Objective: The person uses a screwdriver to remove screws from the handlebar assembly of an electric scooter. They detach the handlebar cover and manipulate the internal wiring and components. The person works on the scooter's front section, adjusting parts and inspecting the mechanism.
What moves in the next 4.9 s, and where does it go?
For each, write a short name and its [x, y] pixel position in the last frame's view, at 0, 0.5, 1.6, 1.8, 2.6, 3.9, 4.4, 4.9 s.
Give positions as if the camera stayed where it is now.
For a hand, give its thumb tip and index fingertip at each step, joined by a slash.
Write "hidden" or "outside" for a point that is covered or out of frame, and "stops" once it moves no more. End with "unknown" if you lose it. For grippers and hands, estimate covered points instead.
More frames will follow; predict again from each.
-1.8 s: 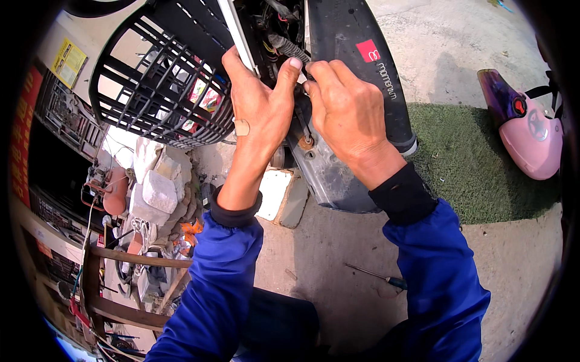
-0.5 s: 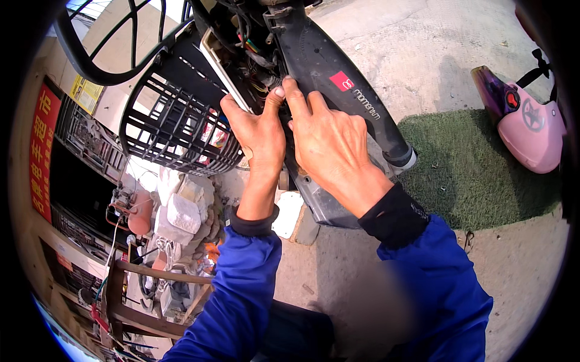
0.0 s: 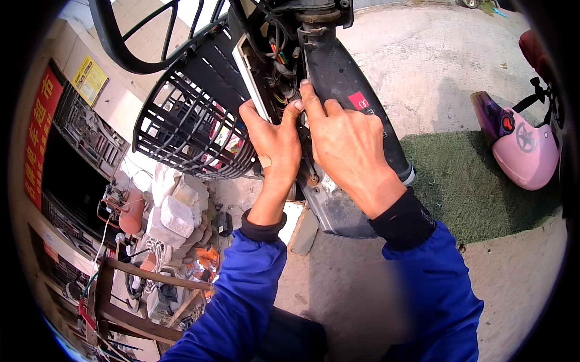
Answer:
dark grey plastic scooter cover: [337, 206] [337, 206] [337, 206] [337, 206] [337, 206] [349, 201] [332, 202] [306, 175]
ribbed black wiring harness: [297, 101] hidden [312, 105] [313, 107] [307, 101] [310, 98] [309, 99] [304, 103]
left hand: [296, 99]/[264, 100] [301, 103]/[268, 98] [303, 96]/[268, 95] [300, 95]/[266, 96] [307, 158]/[290, 138] [328, 195]/[336, 186] [312, 192]/[299, 183] [273, 152]/[271, 141]
right hand: [315, 122]/[307, 80] [296, 112]/[297, 65] [317, 125]/[332, 116] [320, 129]/[330, 117] [321, 126]/[326, 113] [322, 124]/[329, 113] [322, 126]/[330, 114] [320, 129]/[326, 117]

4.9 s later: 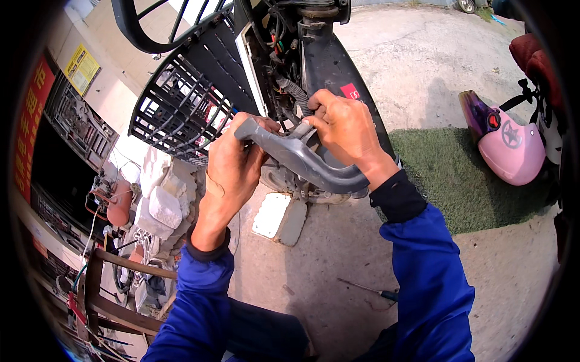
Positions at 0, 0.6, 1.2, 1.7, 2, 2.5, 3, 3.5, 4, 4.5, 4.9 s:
dark grey plastic scooter cover: [299, 158] [283, 55] [283, 51] [254, 106] [257, 153] [266, 169] [263, 186] [253, 175] [249, 170] [248, 151] [259, 89]
ribbed black wiring harness: [297, 94] [306, 115] [301, 112] [291, 98] [293, 99] [298, 98] [298, 95] [303, 93] [300, 95] [302, 94] [311, 115]
left hand: [266, 139]/[265, 127] [255, 96]/[243, 77] [247, 88]/[230, 75] [243, 139]/[238, 116] [251, 163]/[236, 158] [260, 181]/[260, 156] [256, 182]/[269, 149] [254, 169]/[257, 145] [241, 166]/[246, 148] [236, 146]/[240, 133] [237, 112]/[227, 100]
right hand: [311, 119]/[317, 107] [312, 123]/[316, 110] [302, 128]/[312, 125] [304, 129]/[310, 124] [312, 130]/[314, 122] [312, 125]/[320, 120] [309, 122]/[319, 117] [313, 123]/[323, 113] [313, 120]/[304, 89] [311, 120]/[319, 91] [310, 137]/[319, 117]

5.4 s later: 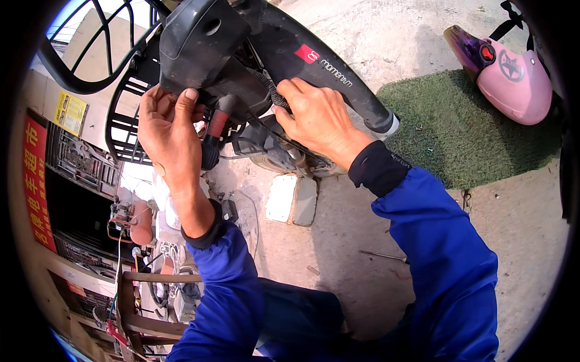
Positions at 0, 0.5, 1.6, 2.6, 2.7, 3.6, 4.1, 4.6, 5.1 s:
dark grey plastic scooter cover: [207, 52] [195, 56] [196, 54] [211, 41] [210, 41] [203, 44] [202, 43] [196, 47] [186, 60]
left hand: [191, 87]/[177, 84] [178, 86]/[168, 87] [174, 79]/[164, 77] [206, 73]/[196, 76] [207, 73]/[196, 75] [202, 74]/[191, 78] [201, 72]/[189, 80] [202, 75]/[193, 79] [194, 92]/[187, 82]
right hand: [280, 108]/[287, 95] [274, 108]/[279, 104] [260, 102]/[274, 90] [264, 106]/[256, 126] [266, 99]/[255, 122] [291, 107]/[297, 107] [283, 101]/[288, 106] [273, 95]/[277, 102] [268, 94]/[283, 102]

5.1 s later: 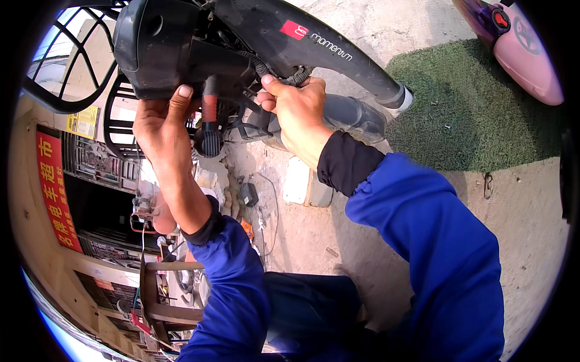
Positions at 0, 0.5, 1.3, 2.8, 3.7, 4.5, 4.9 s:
dark grey plastic scooter cover: [172, 54] [161, 61] [176, 54] [199, 46] [271, 123] [253, 123] [247, 118]
ribbed black wiring harness: [264, 71] [260, 59] [262, 63] [271, 70] [256, 56] [258, 48] [255, 48]
scooter steering assembly with black basket: [122, 118] [122, 118] [122, 118] [122, 118] [122, 118] [162, 70] [151, 63]
left hand: [185, 84]/[178, 76] [180, 85]/[169, 77] [188, 82]/[172, 77] [200, 84]/[187, 69] [212, 150]/[211, 130] [193, 88]/[182, 78] [239, 58]/[189, 49]
right hand: [267, 75]/[285, 81] [270, 67]/[269, 77] [258, 64]/[288, 78] [265, 66]/[278, 78] [269, 70]/[281, 80] [271, 64]/[292, 77] [273, 66]/[289, 74]

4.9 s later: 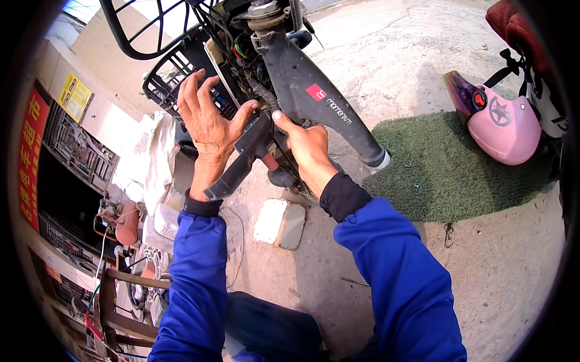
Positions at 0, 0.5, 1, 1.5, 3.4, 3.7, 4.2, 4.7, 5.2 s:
dark grey plastic scooter cover: [245, 156] [282, 162] [309, 156] [300, 161] stops
ribbed black wiring harness: [266, 94] [278, 111] [273, 104] [277, 101] hidden hidden hidden hidden hidden
scooter steering assembly with black basket: [186, 80] [187, 84] [182, 87] [184, 96] [214, 77] [209, 76] stops
left hand: [253, 100]/[214, 78] [272, 97]/[226, 86] [276, 91]/[232, 81] [276, 89]/[237, 76] [290, 80]/[259, 76] [287, 85]/[255, 78] [289, 82]/[260, 77] [289, 81]/[259, 75] [290, 86]/[258, 76]
right hand: [278, 114]/[287, 124] [281, 134]/[286, 130] [292, 138]/[295, 138] [352, 103]/[354, 107] unknown

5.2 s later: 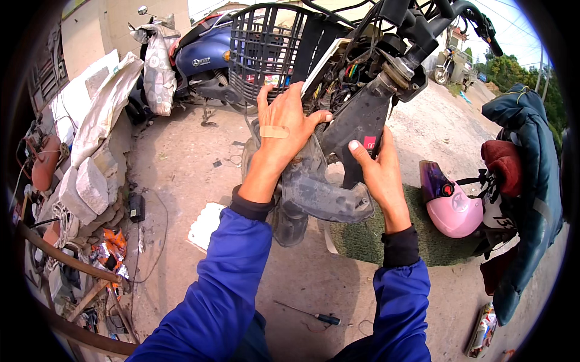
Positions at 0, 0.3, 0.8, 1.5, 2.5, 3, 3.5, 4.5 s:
left hand: [329, 116]/[303, 87] [321, 120]/[302, 86] [319, 114]/[300, 90] [321, 115]/[300, 93] [319, 117]/[300, 87] [320, 122]/[299, 83] [319, 119]/[299, 87] [313, 117]/[300, 84]

